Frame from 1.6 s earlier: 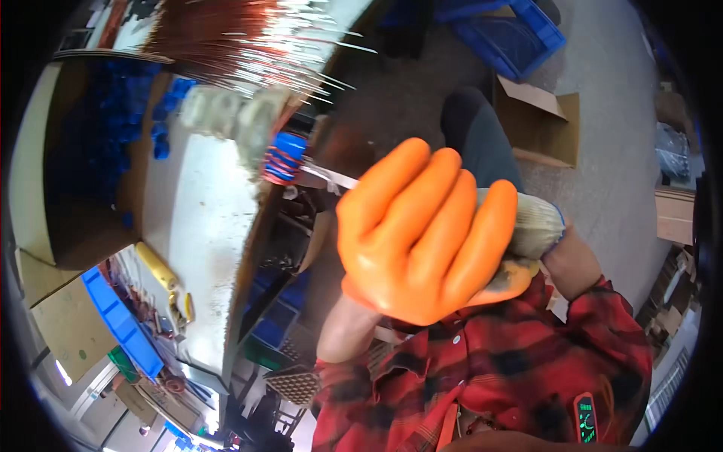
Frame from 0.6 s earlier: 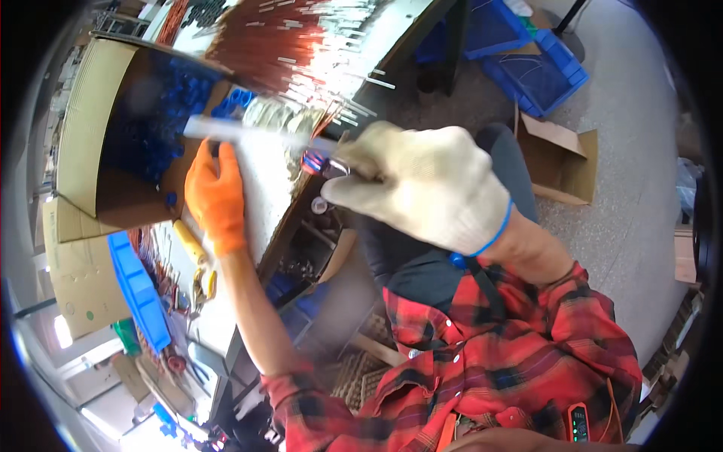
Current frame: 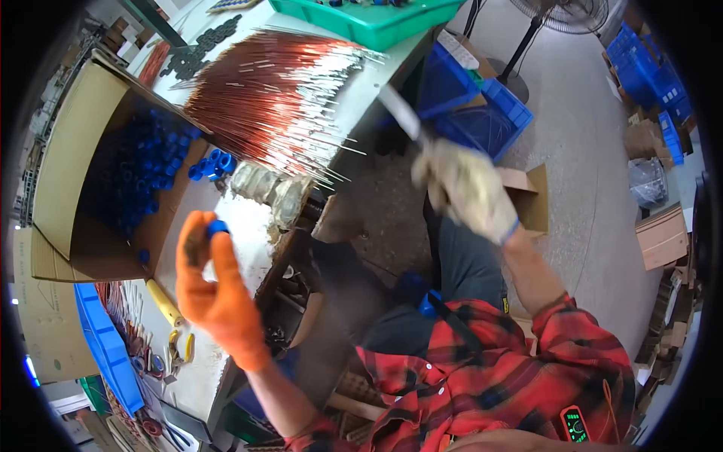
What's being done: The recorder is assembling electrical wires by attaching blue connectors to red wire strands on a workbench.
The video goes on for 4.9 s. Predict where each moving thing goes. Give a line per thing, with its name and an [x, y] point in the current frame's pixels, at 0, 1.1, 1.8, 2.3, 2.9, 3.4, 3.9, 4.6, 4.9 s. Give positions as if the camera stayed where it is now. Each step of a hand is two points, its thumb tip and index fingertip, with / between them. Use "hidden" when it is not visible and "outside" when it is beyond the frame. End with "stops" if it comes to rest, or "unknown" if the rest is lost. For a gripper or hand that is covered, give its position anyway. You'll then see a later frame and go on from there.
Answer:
white-tipped hook tool: [418, 132] [395, 295] [389, 136] [319, 128] [425, 123] [479, 280] [398, 263] [407, 215] [341, 188]
blue ring core: [218, 231] [309, 214] stops
small bunch of red copper wires: hidden hidden hidden hidden [367, 148] [341, 311] [370, 278] [390, 240] [349, 215]
metal vise handle: hidden [348, 258] [365, 224] stops
left hand: [223, 235]/[198, 215] [282, 291]/[258, 204] [278, 267]/[233, 231] [242, 251]/[226, 230] [267, 270]/[252, 247] [237, 307]/[233, 270] [341, 262]/[357, 248] [265, 282]/[244, 256] [229, 228]/[229, 200]
right hand: [431, 152]/[426, 182] [418, 300]/[413, 312] [383, 175]/[387, 164] [343, 167]/[351, 147] [416, 166]/[419, 183] [462, 309]/[479, 306] [393, 293]/[402, 290] [395, 253]/[398, 246] [363, 226]/[375, 217]

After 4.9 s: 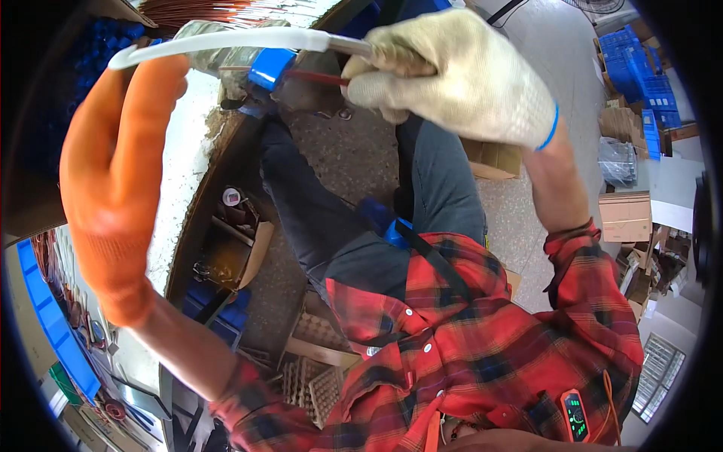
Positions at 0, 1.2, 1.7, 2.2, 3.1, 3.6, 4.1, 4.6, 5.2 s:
white-tipped hook tool: [328, 42] [293, 53] [224, 102] [435, 124] [363, 94] [348, 97] [368, 112] [393, 126] [434, 156]
small bunch of red copper wires: [333, 80] [406, 211] [302, 119] [194, 42] [229, 51] [242, 58] [239, 54] [263, 61] [260, 85]
left hand: [155, 94]/[164, 60] [276, 87]/[254, 125] [260, 112]/[249, 135] [274, 94]/[259, 105] [258, 94]/[252, 108] [266, 106]/[260, 116] [271, 87]/[258, 111] [284, 98]/[263, 114] [257, 103]/[246, 128]
right hand: [355, 91]/[367, 91] [313, 102]/[332, 98] [234, 140]/[225, 118] [459, 157]/[458, 154] [391, 128]/[415, 129] [380, 129]/[404, 124] [400, 161]/[400, 151] [419, 153]/[425, 169] [453, 180]/[461, 178]

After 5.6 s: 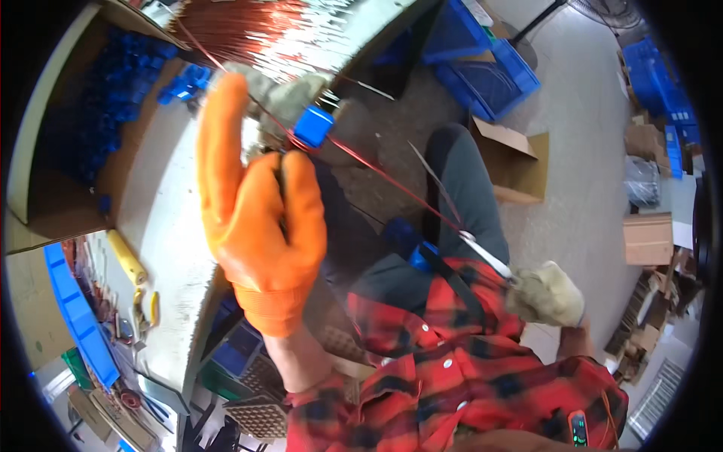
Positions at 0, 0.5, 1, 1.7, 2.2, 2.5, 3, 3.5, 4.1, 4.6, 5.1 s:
white-tipped hook tool: [506, 272] [428, 205] [483, 231] [377, 146] [382, 148] [449, 239] [416, 176] [502, 270] [512, 235] [385, 174] [438, 243]
small bunch of red copper wires: [367, 165] [379, 189] [328, 151] [251, 99] [264, 95] [281, 118] [289, 128] [342, 159] [288, 155] [256, 109] [307, 120]
left hand: [275, 153]/[272, 172] [298, 157]/[286, 165] [347, 110]/[337, 79] [229, 39]/[255, 34] [250, 37]/[267, 35] [188, 60]/[203, 54] [189, 107]/[204, 100] [193, 51]/[216, 37] [391, 161]/[405, 130] [228, 12]/[251, 19] outside/[235, 10]
right hand: [513, 296]/[514, 300] [447, 261]/[446, 237] [510, 256]/[505, 244] [414, 181]/[427, 168] [416, 189]/[420, 179] [477, 280]/[461, 289] [447, 205]/[452, 196] [507, 299]/[509, 296] [530, 252]/[534, 265] [422, 194]/[429, 199] [463, 278]/[463, 288]

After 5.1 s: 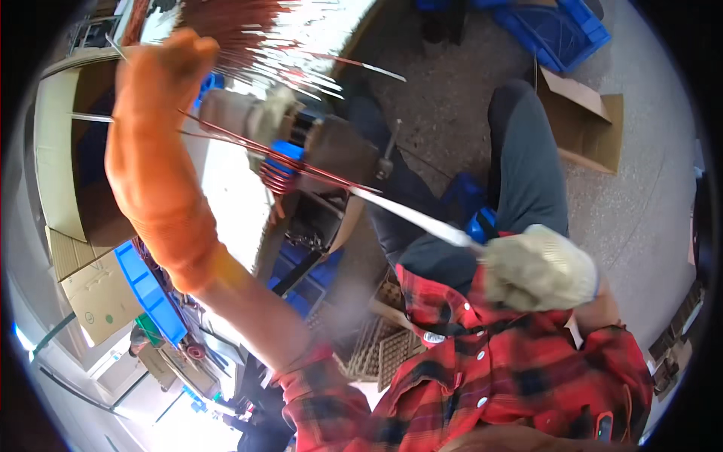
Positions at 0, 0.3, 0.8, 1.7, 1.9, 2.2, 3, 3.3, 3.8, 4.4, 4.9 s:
white-tipped hook tool: [465, 241] [475, 246] [539, 235] [484, 263] [506, 239] [420, 251] [323, 84] [383, 105] [387, 153] [406, 108] [418, 132]
blue ring core: [282, 164] [282, 164] [282, 164] [282, 164] [282, 164] [282, 164] [305, 182] [277, 157] [284, 150] [298, 149] [298, 149]
small bunch of red copper wires: [277, 156] [268, 162] [300, 170] [320, 204] [343, 182] [320, 115] [265, 244] [264, 218] [287, 199] [277, 200] [293, 133]
metal vise handle: [391, 145] [391, 145] [391, 145] [391, 145] [391, 145] [391, 145] hidden hidden [365, 197] [390, 149] hidden
left hand: [135, 70]/[185, 46] [134, 106]/[175, 69] [110, 122]/[148, 75] [311, 202]/[270, 117] [316, 194]/[288, 125] [311, 144]/[255, 102] [261, 222]/[263, 173] [280, 193]/[257, 165] [297, 197]/[263, 169] [173, 250]/[137, 228] [82, 41]/[161, 4]
right hand: [485, 286]/[489, 291] [495, 262]/[493, 260] [526, 294]/[518, 296] [525, 269]/[530, 287] [529, 247]/[533, 268] [458, 239]/[460, 234] [355, 154]/[393, 131] [386, 153]/[380, 148] [358, 240]/[362, 230] [416, 158]/[417, 135] [448, 172]/[469, 149]

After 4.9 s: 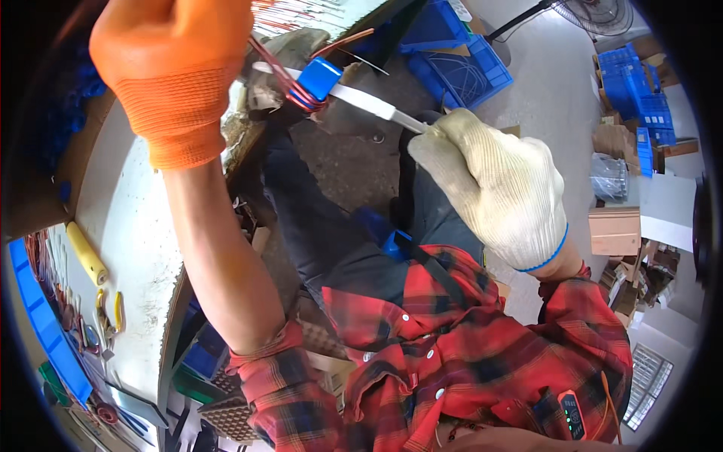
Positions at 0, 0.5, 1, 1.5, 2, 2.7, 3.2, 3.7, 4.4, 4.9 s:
white-tipped hook tool: [393, 113] [474, 202] [370, 114] [486, 213] [486, 170] [141, 32] [369, 129] [379, 145] [456, 180] [368, 140]
small bunch of red copper wires: [288, 85] [295, 116] [278, 88] [304, 109] [330, 101] [296, 95] [277, 92] [295, 101] [290, 99] [299, 97]
right hand: [419, 148]/[437, 130] [484, 234]/[481, 240] [413, 159]/[433, 142] [489, 240]/[487, 246] [483, 211]/[495, 213] [269, 73]/[275, 45] [410, 166]/[419, 160] [413, 178]/[400, 188] [466, 223]/[462, 233] [400, 195]/[380, 204]

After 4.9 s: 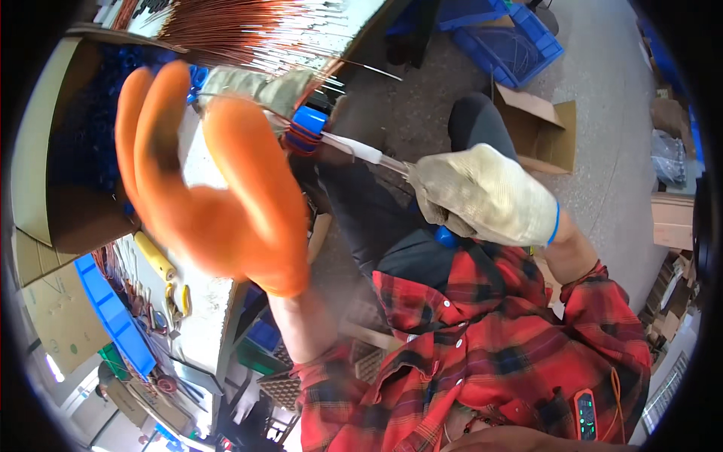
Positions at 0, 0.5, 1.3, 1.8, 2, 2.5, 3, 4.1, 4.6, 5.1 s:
white-tipped hook tool: [381, 157] [443, 188] [362, 177] [455, 231] [420, 229] [391, 106] [249, 206] [423, 212] [415, 166] [433, 105]
blue ring core: [306, 129] [306, 129] [306, 129] [306, 129] [306, 129] [306, 129] [273, 153] hidden hidden hidden
small bunch of red copper wires: [302, 137] [275, 153] [275, 153] [275, 153] [275, 153] [275, 153] [267, 160] hidden hidden hidden
blue ring core: hidden hidden hidden hidden hidden hidden [171, 111] [268, 154] [266, 153] [275, 156]
metal vise handle: [379, 150] [379, 150] [379, 150] [379, 150] [379, 150] [387, 152] hidden [376, 158] [367, 135] [374, 148]
left hand: [229, 111]/[215, 75] [323, 147]/[258, 116] [364, 155]/[322, 96] [535, 258]/[527, 222] [506, 241]/[508, 213] [163, 118]/[149, 99] [164, 125]/[154, 109] [301, 160]/[241, 135] [302, 191]/[222, 152] [236, 206]/[189, 185]
right hand: [410, 211]/[399, 214] [458, 213]/[459, 213] [392, 198]/[415, 242] [472, 258]/[475, 266] [456, 243]/[458, 239] [406, 166]/[416, 171] [290, 191]/[321, 163] [453, 204]/[451, 226] [444, 176]/[450, 200] [431, 148]/[437, 154]

